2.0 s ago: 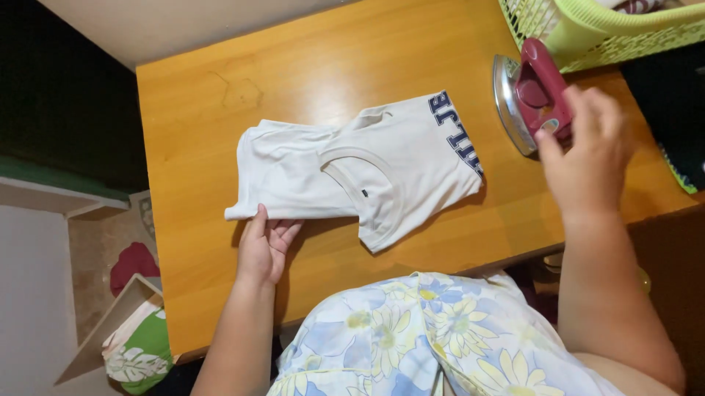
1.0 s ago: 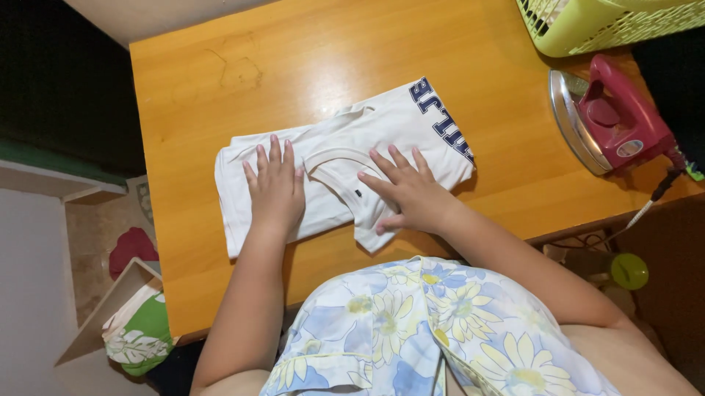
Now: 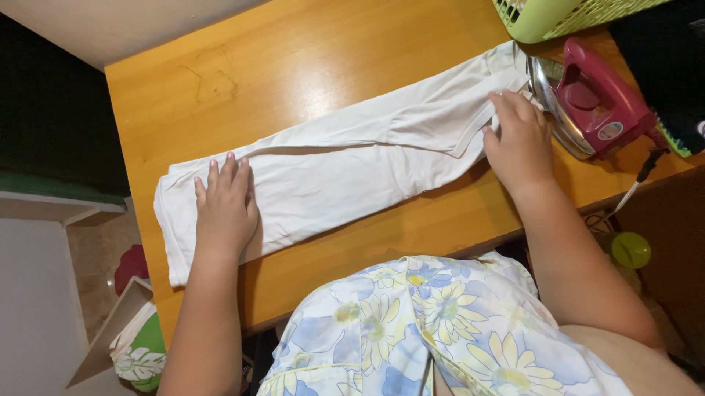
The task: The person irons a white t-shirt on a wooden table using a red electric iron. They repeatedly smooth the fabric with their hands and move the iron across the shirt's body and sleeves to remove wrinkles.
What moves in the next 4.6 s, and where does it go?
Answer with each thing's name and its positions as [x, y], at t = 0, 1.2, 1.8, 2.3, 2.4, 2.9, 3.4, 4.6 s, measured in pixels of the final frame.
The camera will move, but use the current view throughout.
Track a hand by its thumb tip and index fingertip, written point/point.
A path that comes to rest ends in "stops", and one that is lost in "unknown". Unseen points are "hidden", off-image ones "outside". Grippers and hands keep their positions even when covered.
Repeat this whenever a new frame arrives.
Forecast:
white t-shirt: [347, 160] [367, 179] [357, 176] [357, 176] [357, 176] [341, 157] [342, 155] [345, 165]
lime green laundry basket: [573, 15] [573, 15] outside outside outside stops
left hand: [250, 191]/[245, 162] [271, 310]/[270, 290] [270, 195]/[238, 168] [265, 192]/[234, 165] [257, 185]/[223, 158] [225, 145]/[210, 144] [149, 144]/[126, 126] [331, 269]/[321, 259]
right hand: [488, 129]/[491, 95] [569, 250]/[565, 222] outside outside [478, 45]/outside [405, 66]/[422, 31] [419, 59]/[427, 29] [478, 240]/[479, 217]

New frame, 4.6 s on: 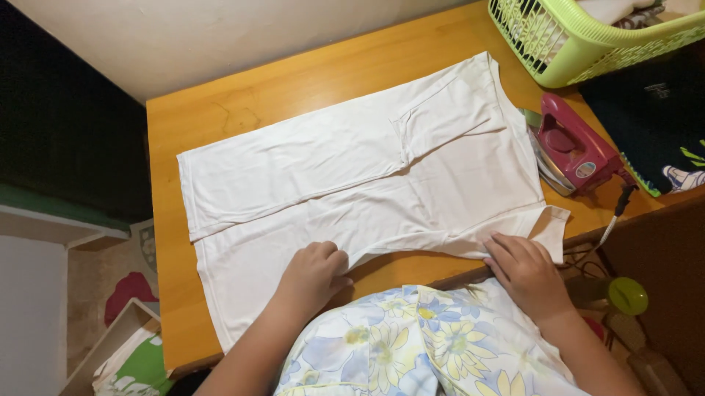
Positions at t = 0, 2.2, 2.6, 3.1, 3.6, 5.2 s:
white t-shirt: [363, 187] [370, 188] [370, 188] [381, 195] [389, 202] [399, 206]
red electric iron: [569, 148] [666, 148] [686, 156] [686, 156] [686, 156] [699, 168]
left hand: [346, 282]/[338, 270] [296, 250]/[269, 221] [294, 246]/[265, 211] [304, 238]/[279, 208] [278, 269]/[256, 238] [234, 173]/[228, 156]
right hand: [487, 262]/[487, 238] [689, 157]/[703, 161] [482, 172]/[490, 145] [508, 169]/[514, 143] [492, 242]/[506, 207] outside

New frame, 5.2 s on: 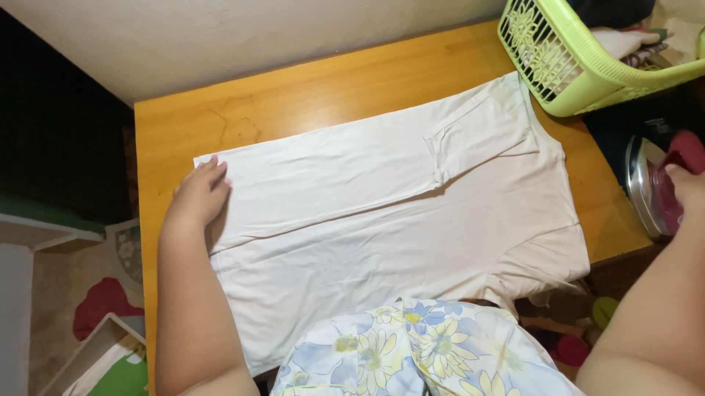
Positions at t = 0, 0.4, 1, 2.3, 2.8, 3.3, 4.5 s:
red electric iron: [664, 185] [570, 165] [372, 122] [239, 176] [265, 162] [347, 136] [329, 178]
left hand: [226, 183]/[218, 164] [185, 180]/[180, 172] [194, 181]/[181, 161] [190, 190]/[188, 179] [182, 189]/[183, 175] [181, 186]/[183, 173] [190, 191]/[178, 176]

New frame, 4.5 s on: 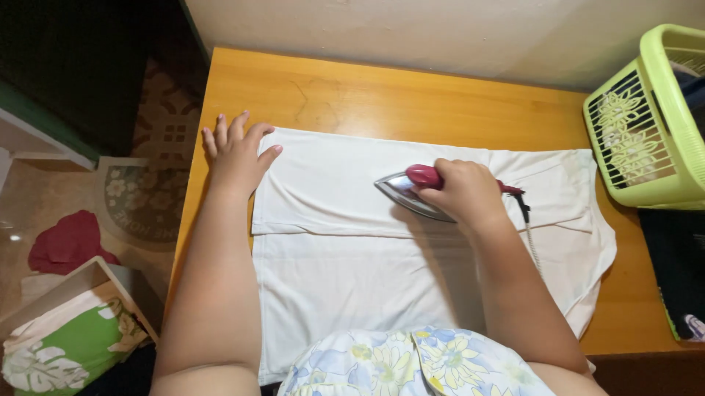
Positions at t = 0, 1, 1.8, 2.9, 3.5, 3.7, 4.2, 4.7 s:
red electric iron: [427, 194] [366, 204] [317, 210] [327, 192] [490, 185] [538, 213] [554, 232] [568, 241]
left hand: [279, 151]/[272, 131] [282, 154]/[270, 130] [281, 153]/[268, 133] [296, 152]/[299, 133] [275, 154]/[277, 128] [279, 142]/[281, 125] [323, 155]/[308, 122] [322, 157]/[307, 128]
right hand: [418, 196]/[440, 182] [358, 208]/[380, 190] [310, 213]/[330, 193] [318, 194]/[341, 176] [487, 177]/[514, 176] [537, 192]/[561, 206] [568, 234]/[600, 210] [508, 337]/[520, 309]

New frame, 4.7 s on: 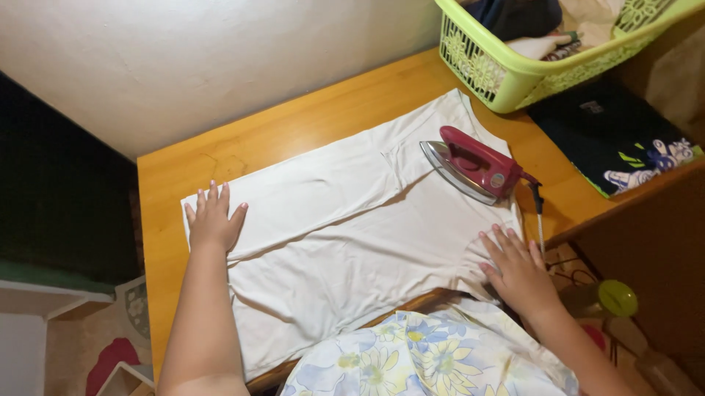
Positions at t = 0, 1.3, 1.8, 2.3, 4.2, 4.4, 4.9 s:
white t-shirt: [358, 225] [374, 217] [374, 217] [362, 224] [340, 90] stops
red electric iron: [471, 165] [471, 165] [471, 165] [471, 152] [447, 95] [447, 96] [435, 100]
left hand: [245, 203]/[226, 187] [220, 203]/[194, 196] [258, 217]/[239, 191] [269, 279]/[229, 240] [405, 155]/[401, 156] [401, 146]/[400, 117] [416, 151]/[414, 128]
right hand: [482, 266]/[481, 236] [527, 175]/[529, 152] [542, 163]/[537, 151] [488, 149]/[497, 132] [456, 117]/[468, 73] [449, 115]/[466, 70] [441, 122]/[451, 79]

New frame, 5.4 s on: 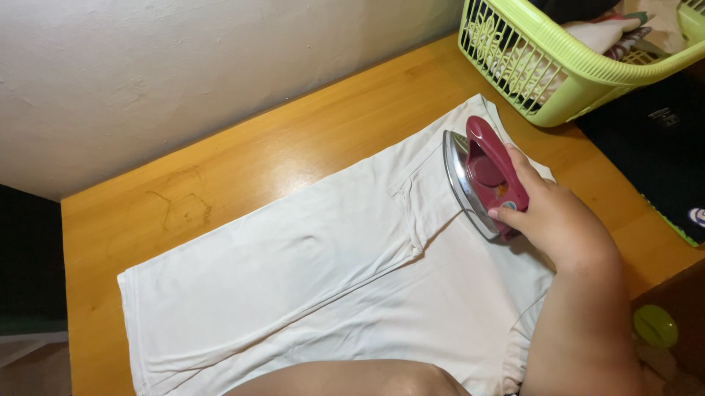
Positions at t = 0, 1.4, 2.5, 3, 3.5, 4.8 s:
red electric iron: [485, 178] [471, 184] [447, 166] [446, 180] [437, 164] [412, 198]
right hand: [499, 218]/[506, 146] [484, 220]/[497, 154] [465, 203]/[469, 137] [455, 205]/[468, 149] [445, 195]/[459, 134] [423, 229]/[424, 162]

